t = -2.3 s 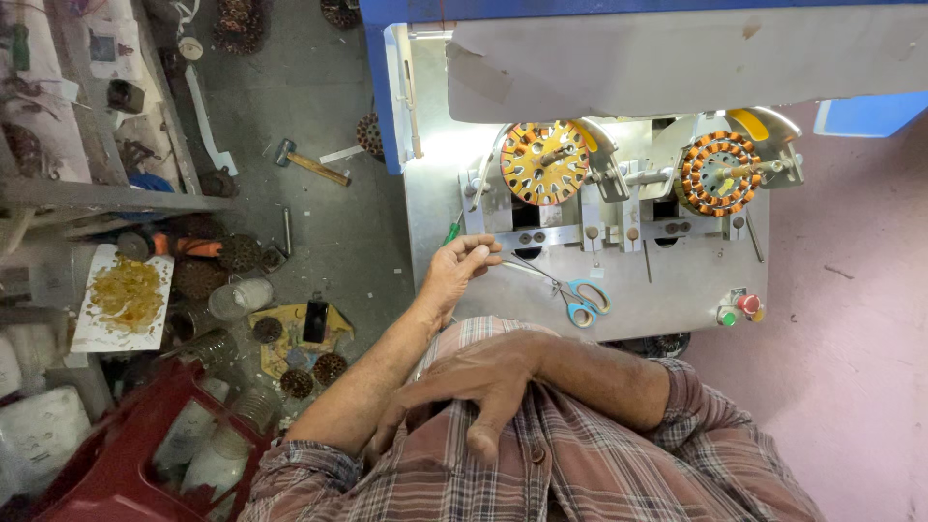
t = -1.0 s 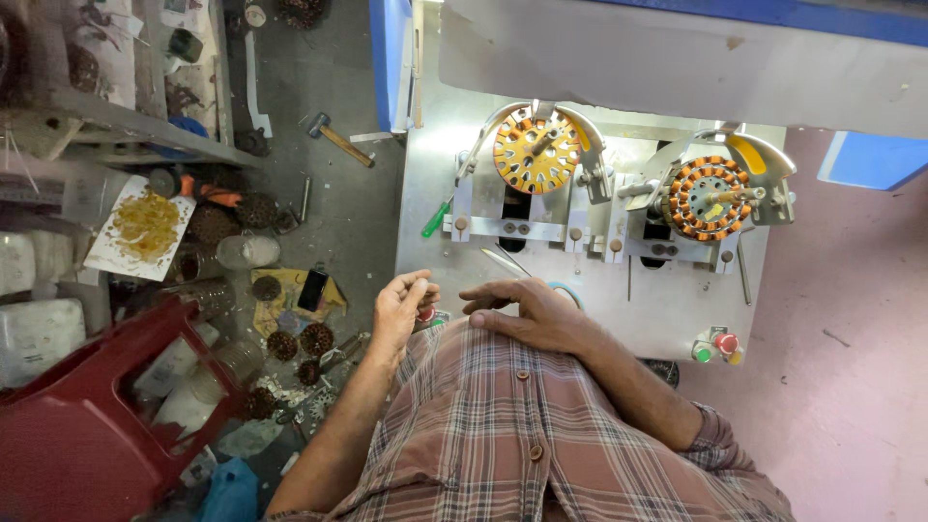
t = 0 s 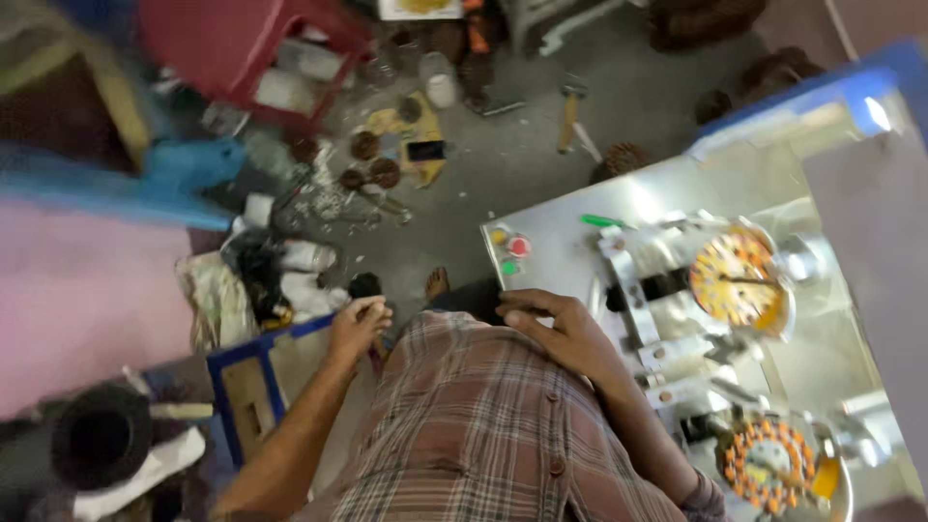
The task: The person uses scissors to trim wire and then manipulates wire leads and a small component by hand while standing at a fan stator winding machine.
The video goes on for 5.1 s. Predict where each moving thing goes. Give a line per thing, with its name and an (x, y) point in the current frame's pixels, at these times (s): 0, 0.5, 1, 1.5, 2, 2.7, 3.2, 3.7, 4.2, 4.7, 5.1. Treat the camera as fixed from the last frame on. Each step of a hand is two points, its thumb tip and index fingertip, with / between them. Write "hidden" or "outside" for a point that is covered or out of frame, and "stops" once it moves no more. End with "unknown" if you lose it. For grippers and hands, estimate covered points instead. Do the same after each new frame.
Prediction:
small dark grey component with wire leads: hidden hidden hidden hidden hidden (351, 198) (351, 198) (342, 184) (370, 210) (452, 282) (491, 321)
left hand: (381, 306)/(384, 300) (304, 349)/(307, 343) (265, 376)/(267, 371) (265, 362)/(267, 354) (342, 351)/(351, 336) (334, 361)/(315, 341) (309, 364)/(282, 347) (291, 356)/(277, 344) (317, 266)/(316, 253) (439, 298)/(447, 283) (481, 336)/(493, 327)
right hand: (513, 318)/(507, 296) (343, 350)/(341, 336) (271, 353)/(270, 347) (305, 331)/(303, 326) (361, 299)/(365, 294) (355, 257)/(357, 252) (346, 189)/(349, 187) (340, 180)/(347, 181) (369, 211)/(376, 213) (449, 297)/(458, 300) (488, 337)/(497, 329)

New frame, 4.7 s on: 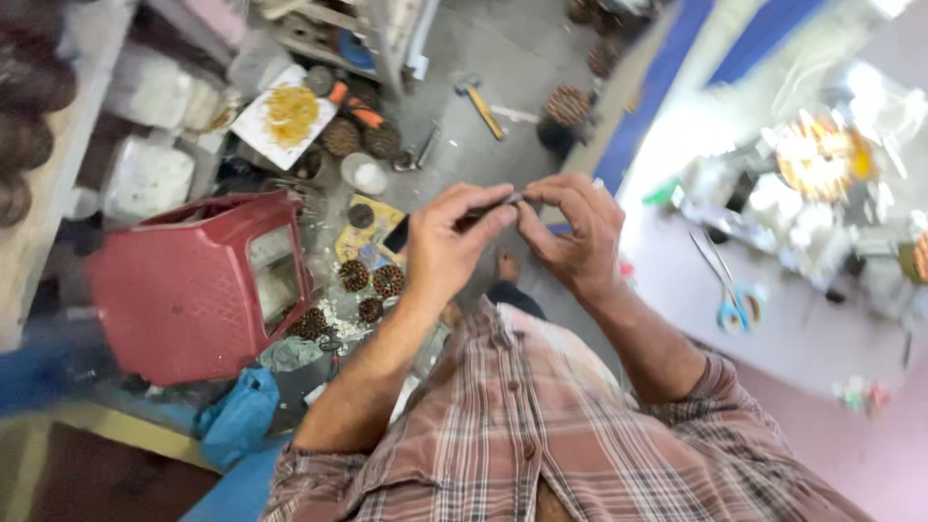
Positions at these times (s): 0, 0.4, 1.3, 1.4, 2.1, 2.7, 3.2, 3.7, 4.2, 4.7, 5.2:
small dark grey component with wire leads: (513, 199) (593, 212) (592, 196) (588, 195) (593, 162) (597, 120) (604, 129) (614, 158) (620, 208) (614, 212) (622, 209)
left hand: (511, 216)/(506, 192) (596, 222)/(601, 203) (583, 168)/(592, 181) (581, 165)/(590, 178) (607, 172)/(611, 170) (612, 132)/(618, 139) (621, 136)/(620, 153) (625, 165)/(626, 185) (625, 211)/(614, 226) (613, 210)/(608, 203) (598, 198)/(614, 182)
right hand: (522, 206)/(533, 196) (605, 221)/(606, 201) (611, 210)/(600, 206) (610, 208)/(599, 205) (614, 190)/(599, 192) (625, 144)/(631, 140) (640, 147)/(638, 155) (671, 141)/(670, 133) (653, 193)/(637, 178) (645, 220)/(632, 192) (633, 207)/(631, 206)

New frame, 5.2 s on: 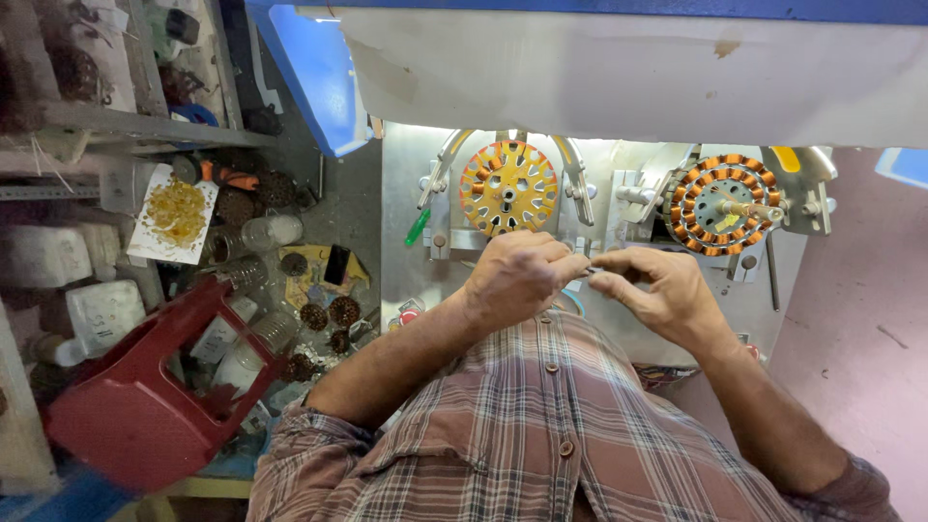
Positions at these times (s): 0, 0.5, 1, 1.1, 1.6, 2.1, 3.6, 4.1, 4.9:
small dark grey component with wire leads: (592, 271) (592, 280) (592, 274) (587, 271) (585, 269) (581, 265) (613, 282) (673, 266) (659, 254)
left hand: (567, 281)/(579, 267) (566, 283)/(571, 275) (566, 279)/(571, 274) (569, 281)/(571, 272) (576, 277)/(574, 267) (572, 274)/(570, 264) (603, 264)/(609, 270) (585, 263)/(590, 263) (563, 263)/(569, 263)
right hand: (600, 280)/(599, 272) (593, 270)/(594, 274) (596, 271)/(589, 276) (596, 278)/(596, 269) (601, 277)/(599, 261) (596, 268)/(591, 252) (627, 295)/(625, 296) (675, 283)/(676, 284) (666, 282)/(667, 284)

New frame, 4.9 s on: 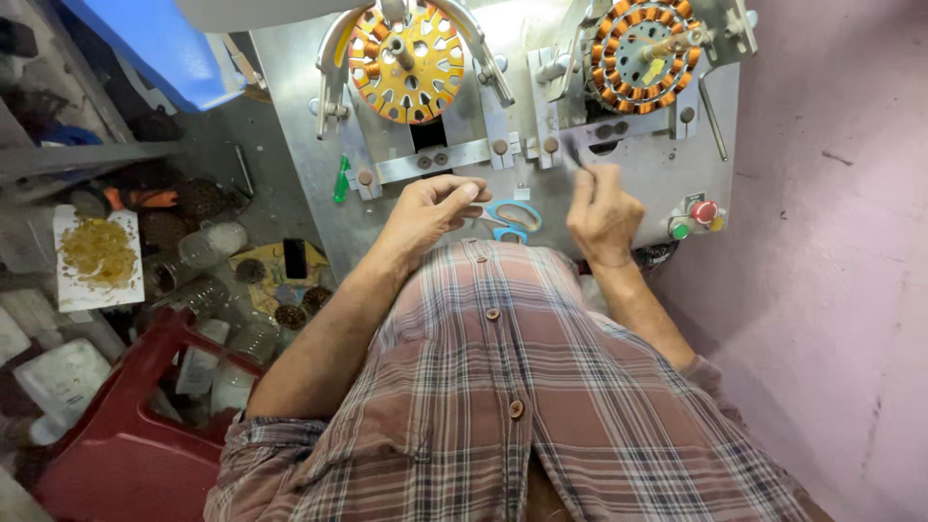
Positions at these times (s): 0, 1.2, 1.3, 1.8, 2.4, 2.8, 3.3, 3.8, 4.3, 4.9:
small dark grey component with wire leads: (573, 151) (512, 174) (495, 173) (504, 116) (486, 119) (490, 121) (487, 116) (494, 124) stops
left hand: (471, 190)/(482, 188) (507, 205)/(503, 184) (513, 201)/(514, 186) (507, 145)/(511, 131) (493, 140)/(511, 138) (496, 147)/(508, 144) (493, 140)/(500, 143) (499, 147)/(508, 153) stops
right hand: (585, 179)/(589, 182) (531, 200)/(530, 206) (519, 201)/(520, 203) (520, 166)/(514, 180) (517, 154)/(504, 170) (510, 127)/(509, 130) (515, 121)/(511, 129) (525, 124)/(512, 126) (528, 126)/(515, 134) (517, 131)/(511, 139)

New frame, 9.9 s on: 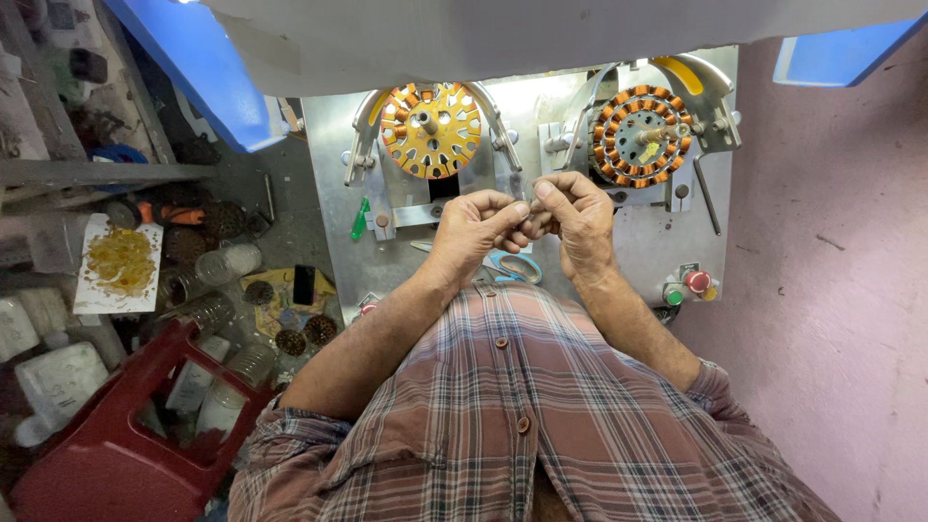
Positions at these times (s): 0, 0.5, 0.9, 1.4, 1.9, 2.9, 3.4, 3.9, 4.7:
small dark grey component with wire leads: (516, 184) (511, 186) (493, 186) (493, 191) (493, 189) (492, 189) (494, 190) (489, 186) (494, 193)
left hand: (520, 206)/(523, 210) (514, 206)/(516, 208) (499, 207)/(505, 211) (498, 213)/(505, 213) (499, 211)/(504, 214) (497, 210)/(501, 211) (498, 211)/(504, 212) (496, 208)/(502, 210) (498, 212)/(506, 216)
right hand: (547, 188)/(542, 187) (542, 185)/(539, 189) (532, 194)/(525, 195) (515, 199)/(512, 202) (527, 201)/(521, 205) (525, 188)/(521, 193) (521, 191)/(512, 194) (520, 197)/(516, 201) (519, 203)/(513, 197)

